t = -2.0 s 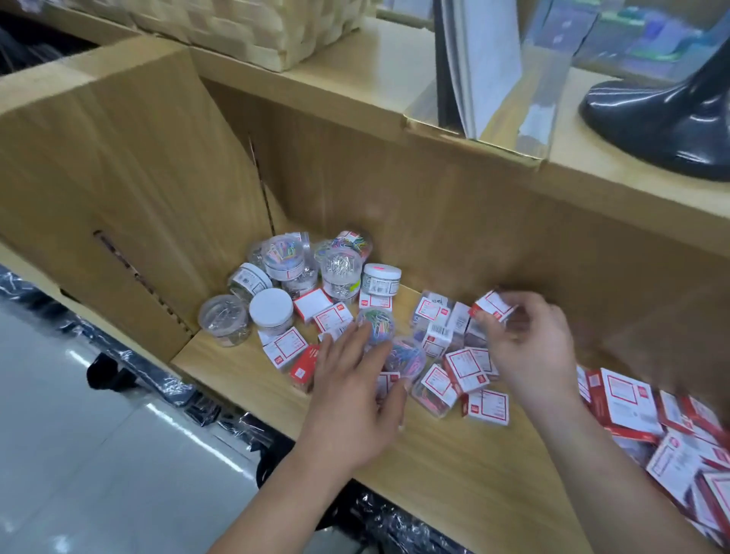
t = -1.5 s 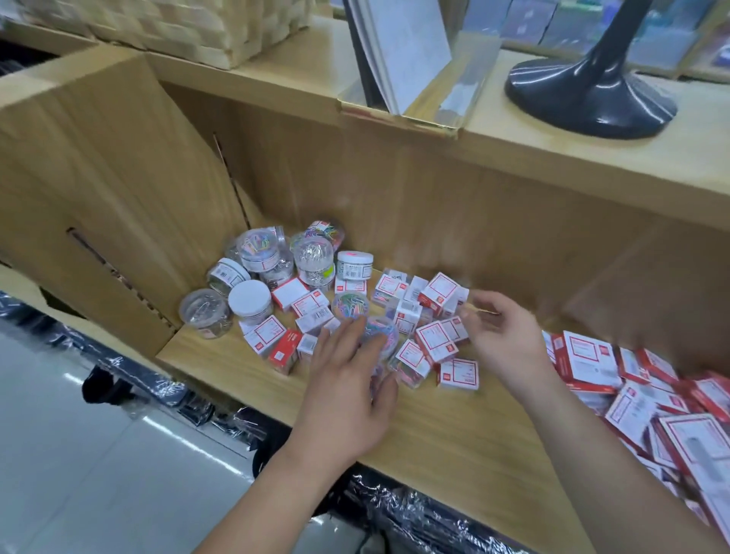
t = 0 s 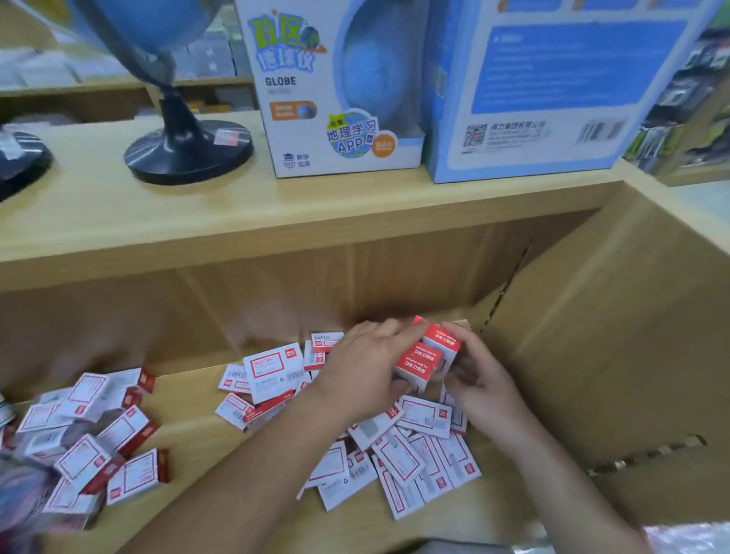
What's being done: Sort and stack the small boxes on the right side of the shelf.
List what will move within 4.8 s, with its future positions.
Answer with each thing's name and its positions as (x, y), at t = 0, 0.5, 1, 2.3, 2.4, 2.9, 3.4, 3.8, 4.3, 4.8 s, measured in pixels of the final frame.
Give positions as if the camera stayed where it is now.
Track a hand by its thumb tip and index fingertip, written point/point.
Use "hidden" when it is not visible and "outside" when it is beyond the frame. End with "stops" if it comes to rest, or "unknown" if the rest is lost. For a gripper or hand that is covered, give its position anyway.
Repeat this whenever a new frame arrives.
large red-and-white staple box: (439, 338) (422, 354) (427, 340) (438, 324) (436, 324) (436, 314) stops
large red-and-white staple box: (417, 363) (373, 372) hidden (377, 375) (376, 375) (370, 345) (378, 358) (404, 356) (443, 335) (439, 332)
large red-and-white staple box: hidden (350, 407) (350, 407) (350, 407) (350, 407) (350, 407) (350, 407) (350, 407) (355, 394) (359, 389)
left hand: (409, 380)/(422, 316) (325, 387)/(372, 338) (413, 353)/(407, 317) (363, 388)/(367, 357) (363, 390)/(364, 362) (351, 329)/(351, 332) (359, 363)/(358, 352) (399, 360)/(400, 335) (354, 411)/(355, 373) (355, 399)/(356, 366)
right hand: (444, 382)/(436, 333) (436, 362)/(431, 355) (455, 337)/(438, 329) (439, 333)/(472, 301) (439, 336)/(473, 307) (404, 373)/(405, 334) (413, 350)/(405, 325) (418, 369)/(421, 328) (435, 344)/(465, 316) (431, 340)/(451, 313)

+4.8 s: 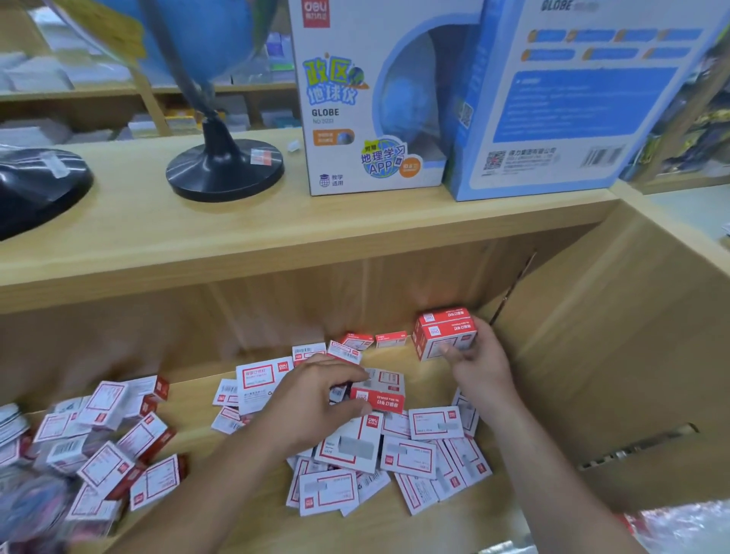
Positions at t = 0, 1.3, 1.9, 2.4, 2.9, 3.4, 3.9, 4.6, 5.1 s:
large red-and-white staple box: (379, 391) hidden (450, 365) (452, 358) (456, 348) stops
red-and-white box with staple picture: (350, 441) (350, 441) hidden hidden hidden hidden hidden (329, 438) (327, 420)
small flat red-and-white staple box: (436, 423) (436, 423) (436, 423) (436, 423) (436, 423) (436, 423) (416, 425) (380, 401) hidden
left hand: (371, 401)/(370, 369) (429, 362)/(423, 377) (452, 374)/(440, 356) (434, 377)/(415, 376) (439, 359)/(427, 349) (404, 387)/(396, 377) (397, 495)/(386, 428) (339, 485)/(308, 437) (335, 456)/(326, 430)
right hand: (439, 344)/(457, 317) (421, 389)/(402, 364) (466, 361)/(465, 334) (465, 368)/(462, 362) (465, 357)/(460, 345) (481, 383)/(474, 364) (408, 468)/(430, 402) (403, 430)/(406, 403) (335, 413)/(329, 433)

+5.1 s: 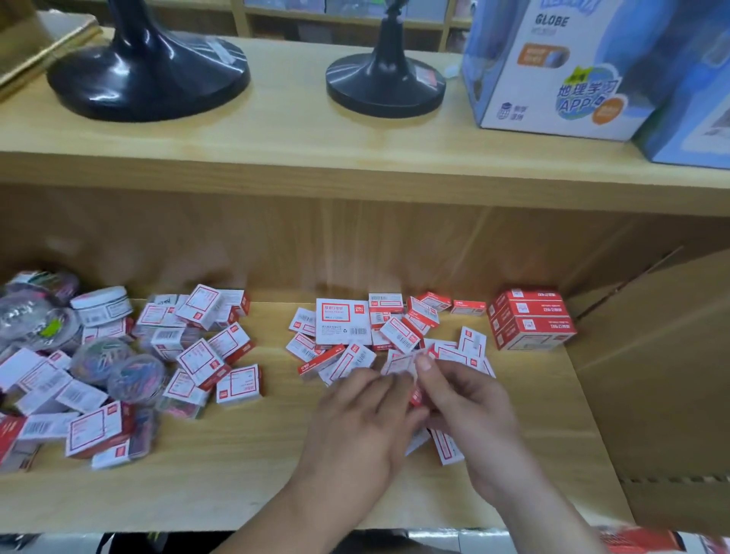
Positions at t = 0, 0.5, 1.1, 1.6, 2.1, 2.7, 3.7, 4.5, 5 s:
large red-and-white staple box: (343, 321) (343, 320) (384, 333) (417, 342) (480, 362) (543, 386) (533, 348) (546, 345) (546, 345)
red-and-white box with staple picture: (405, 368) (428, 348) (418, 358) hidden hidden (425, 355) hidden (411, 360) (393, 353)
left hand: (421, 403)/(409, 377) (336, 328)/(320, 320) (377, 341)/(382, 304) (393, 361)/(375, 318) (467, 371)/(478, 334) (534, 368)/(538, 361) (496, 385)/(470, 359) (401, 366)/(383, 335) (394, 370)/(381, 309)
right hand: (423, 363)/(411, 380) (450, 336)/(443, 328) (428, 320)/(408, 330) (456, 342)/(444, 317) (500, 378)/(516, 325) (582, 371)/(579, 357) (540, 349)/(556, 333) (438, 402)/(458, 364) (423, 389)/(445, 349)

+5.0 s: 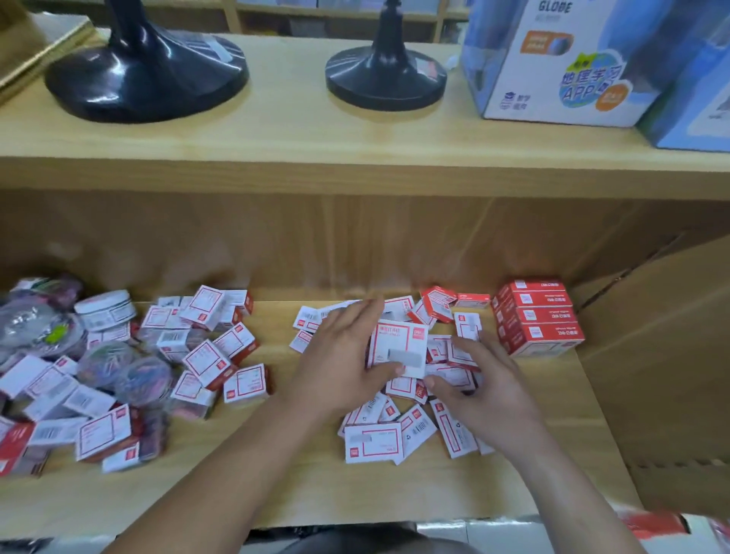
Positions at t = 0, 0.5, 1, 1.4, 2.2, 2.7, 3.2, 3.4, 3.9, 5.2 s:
red-and-white box with staple picture: (398, 347) (344, 336) (439, 347) (536, 335) (532, 332) (479, 301) (470, 299) (473, 297) hidden (466, 293)
red-and-white box with staple picture: (397, 308) (397, 308) (397, 308) (397, 308) (397, 308) (390, 315) (393, 302) (409, 306) (461, 313) (527, 296)
left hand: (400, 364)/(385, 304) (339, 345)/(337, 326) (422, 345)/(431, 319) (475, 317)/(470, 298) (482, 363)/(498, 355) (400, 339)/(378, 310) (388, 310)/(384, 281) (406, 308)/(399, 286) (447, 315)/(443, 295) (452, 287)/(444, 300)
right hand: (429, 383)/(450, 343) (418, 398)/(441, 348) (442, 361)/(442, 318) (543, 328)/(549, 326) (543, 324)/(549, 320) (488, 294)/(490, 287) (489, 303)/(501, 289) (489, 299)/(508, 288) (477, 332)/(471, 309) (543, 297)/(538, 282)

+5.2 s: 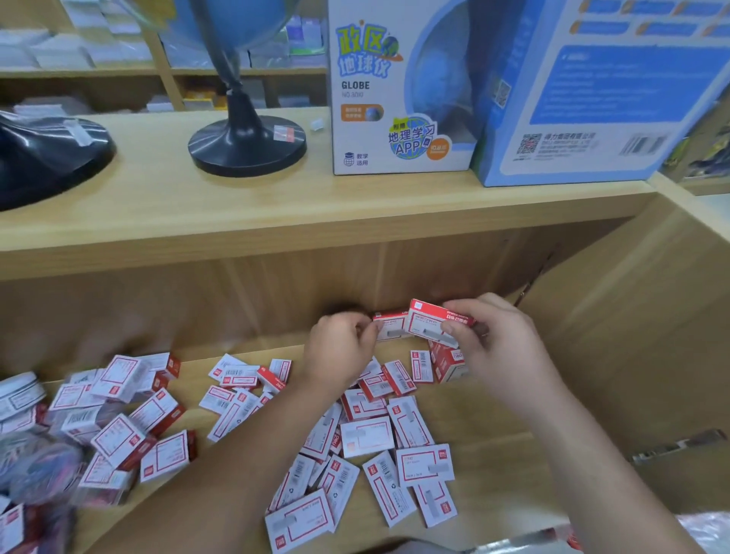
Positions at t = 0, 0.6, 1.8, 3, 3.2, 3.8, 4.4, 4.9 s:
red-and-white box with staple picture: (391, 326) (392, 318) (406, 315) stops
red-and-white box with staple picture: (437, 323) (398, 332) (408, 331) stops
small flat red-and-white staple box: (300, 522) (300, 522) (310, 511) (246, 490) (246, 490) (212, 505) (203, 503) (213, 503)
small flat red-and-white staple box: (424, 464) (424, 464) (420, 466) (403, 407) (404, 409) (398, 453) (394, 463) (400, 450)
small flat red-and-white staple box: (389, 488) (389, 488) (385, 489) (391, 504) (392, 506) (351, 547) (351, 547) (370, 521)
left hand: (376, 321)/(371, 335) (373, 341)/(369, 326) (344, 537)/(336, 448) (391, 520)/(382, 460) (375, 521)/(359, 472) (330, 527)/(310, 470) (309, 521)/(271, 483) (394, 531)/(369, 509)
right hand: (450, 322)/(446, 308) (416, 332)/(422, 319) (386, 552)/(409, 440) (406, 430)/(408, 394) (393, 436)/(397, 384) outside/(393, 421) outside/(397, 447) (408, 488)/(398, 423)

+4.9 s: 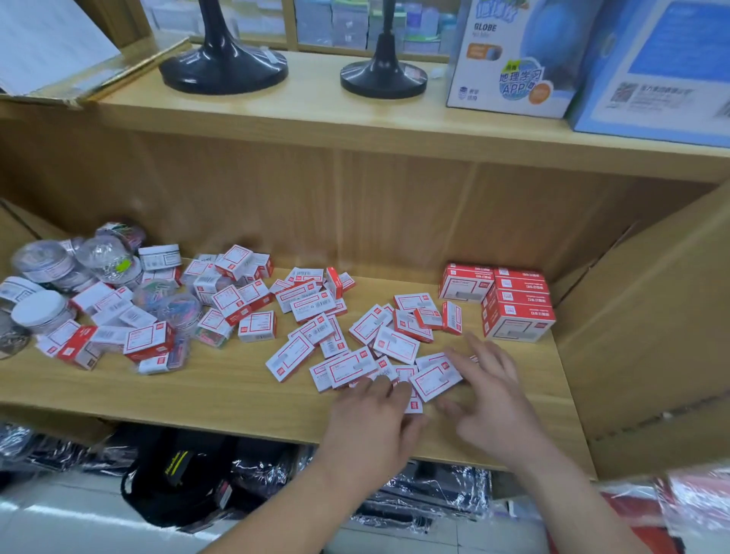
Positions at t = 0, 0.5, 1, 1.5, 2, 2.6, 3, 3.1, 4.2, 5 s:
small flat red-and-white staple box: (437, 378) (462, 379) (477, 372) (420, 331) (351, 282) hidden hidden hidden hidden hidden
small flat red-and-white staple box: (408, 394) (420, 398) (393, 363) (331, 334) (308, 307) (315, 305) (315, 305) (315, 305) (315, 305) hidden
left hand: (422, 423)/(404, 403) (415, 423)/(409, 405) (387, 387)/(382, 372) (327, 356)/(323, 344) (295, 330)/(293, 313) (339, 405)/(343, 357) (347, 396)/(346, 358) (341, 395)/(338, 353) (266, 408)/(264, 359) (223, 338)/(236, 310)
right hand: (439, 404)/(442, 350) (467, 399)/(462, 362) (464, 387)/(484, 373) (408, 349)/(419, 331) (334, 294)/(357, 275) (401, 333)/(429, 309) (372, 362)/(407, 316) (358, 383)/(400, 324) (264, 358)/(278, 338) (262, 335)/(282, 308)

